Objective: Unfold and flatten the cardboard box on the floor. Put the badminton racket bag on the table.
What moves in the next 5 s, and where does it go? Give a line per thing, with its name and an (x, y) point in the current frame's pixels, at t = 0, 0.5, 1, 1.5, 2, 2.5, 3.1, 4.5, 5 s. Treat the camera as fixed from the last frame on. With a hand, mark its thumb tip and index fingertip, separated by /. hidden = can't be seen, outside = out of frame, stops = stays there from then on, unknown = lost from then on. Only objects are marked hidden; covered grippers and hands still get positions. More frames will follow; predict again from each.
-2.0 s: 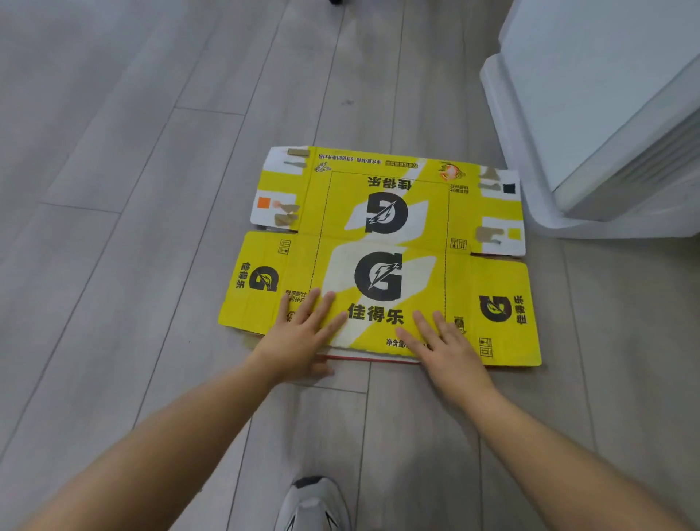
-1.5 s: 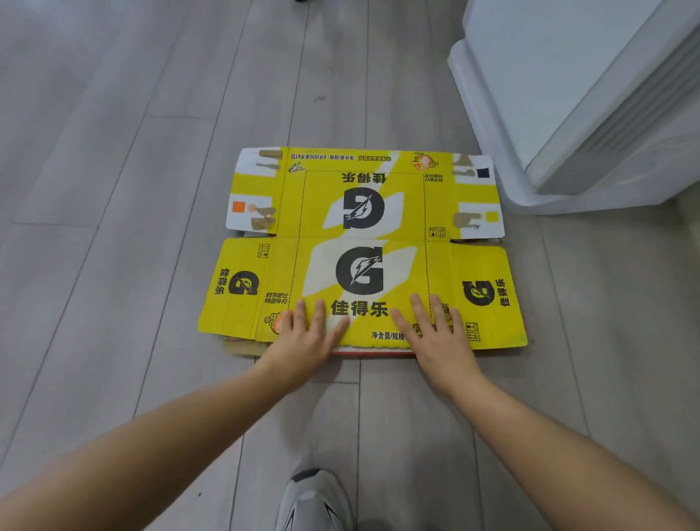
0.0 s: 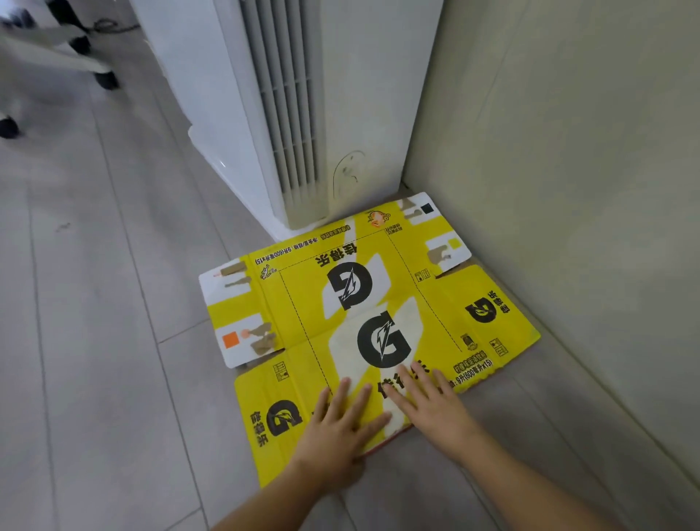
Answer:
flattened yellow cardboard box: (367, 317) (381, 314) (382, 307) (370, 318) stops
left hand: (360, 475)/(385, 412) (338, 486)/(358, 416) (357, 461)/(368, 410) (257, 406)/(274, 375) unknown
right hand: (443, 447)/(402, 393) (459, 463)/(414, 392) (440, 403)/(404, 364) (377, 387)/(364, 362) outside unknown

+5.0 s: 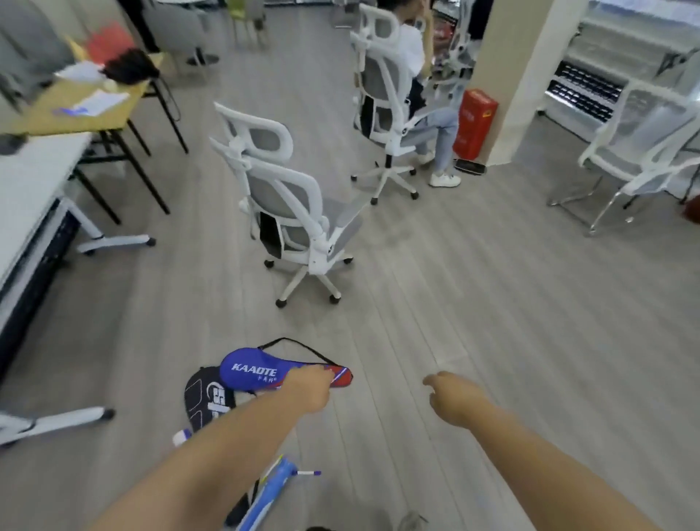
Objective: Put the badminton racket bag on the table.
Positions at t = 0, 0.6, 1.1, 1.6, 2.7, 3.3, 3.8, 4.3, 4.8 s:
blue and red racket bag: (279, 372) (279, 372) (279, 372) (279, 372) (257, 369) (209, 416) (213, 419) (199, 405) (205, 382)
black racket bag: (210, 403) (210, 403) (210, 403) (210, 403) (210, 403) (210, 403) (232, 437) (212, 400) (196, 372)
left hand: (318, 388)/(323, 381) (277, 350)/(278, 344) (258, 324)/(257, 324) (268, 344)/(269, 347) (260, 388)/(258, 384) (211, 448)/(201, 450) (242, 456)/(228, 458) (241, 422)/(229, 422) (223, 395)/(218, 391)
right hand: (437, 392)/(426, 378) (359, 301)/(349, 303) (307, 272)/(302, 280) (297, 318)/(286, 324) (274, 373)/(274, 374) (230, 432)/(229, 433) (221, 435)/(230, 433) (214, 413)/(219, 411) (212, 365)/(210, 367)

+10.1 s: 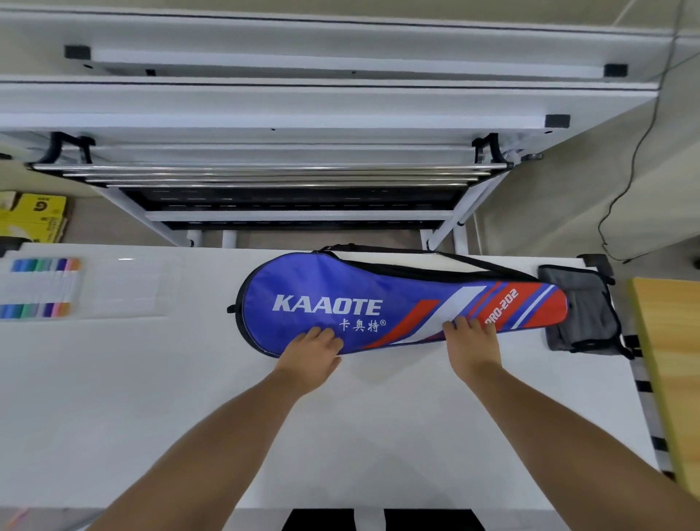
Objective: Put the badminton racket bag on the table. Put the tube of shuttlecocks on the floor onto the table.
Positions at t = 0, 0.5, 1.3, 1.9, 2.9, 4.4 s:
left hand: (340, 355)/(339, 339) (266, 400)/(267, 386) outside outside outside outside
right hand: (460, 348)/(451, 327) (369, 372)/(366, 363) outside outside outside outside

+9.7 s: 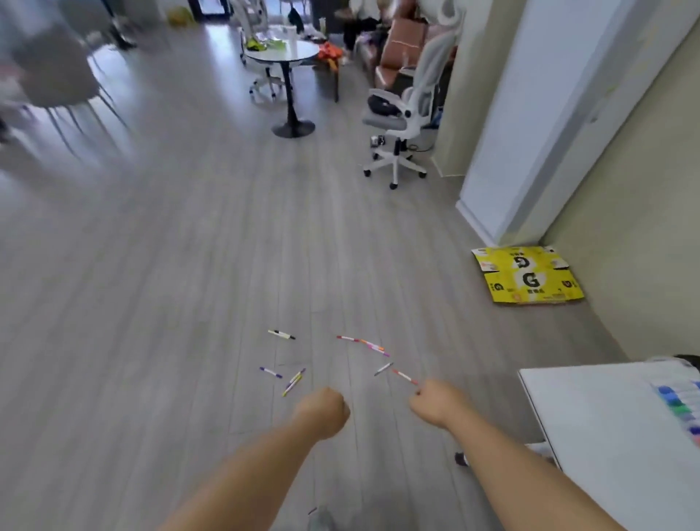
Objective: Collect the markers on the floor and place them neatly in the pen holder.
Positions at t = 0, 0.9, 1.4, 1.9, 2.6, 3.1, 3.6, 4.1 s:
bunch of blue, pink and yellow markers: (287, 380) (287, 380) (287, 380) (287, 380) (293, 374) (281, 369) (315, 355) (332, 355)
pair of black and pale yellow markers: (281, 334) (281, 334) (281, 334) (281, 334) (278, 334) (285, 339) (338, 350) (359, 359)
left hand: (332, 409)/(329, 416) (270, 330)/(279, 330) (277, 349)/(280, 349) (268, 378)/(270, 373) (293, 375)/(288, 374) (279, 372)/(275, 371) (307, 361)/(308, 360) (322, 357)/(322, 358)
right hand: (416, 396)/(421, 407) (340, 307)/(337, 311) (324, 341)/(319, 342) (311, 350)/(305, 350) (289, 340)/(285, 339) (291, 340)/(289, 335) (346, 354)/(345, 352) (365, 364)/(368, 365)

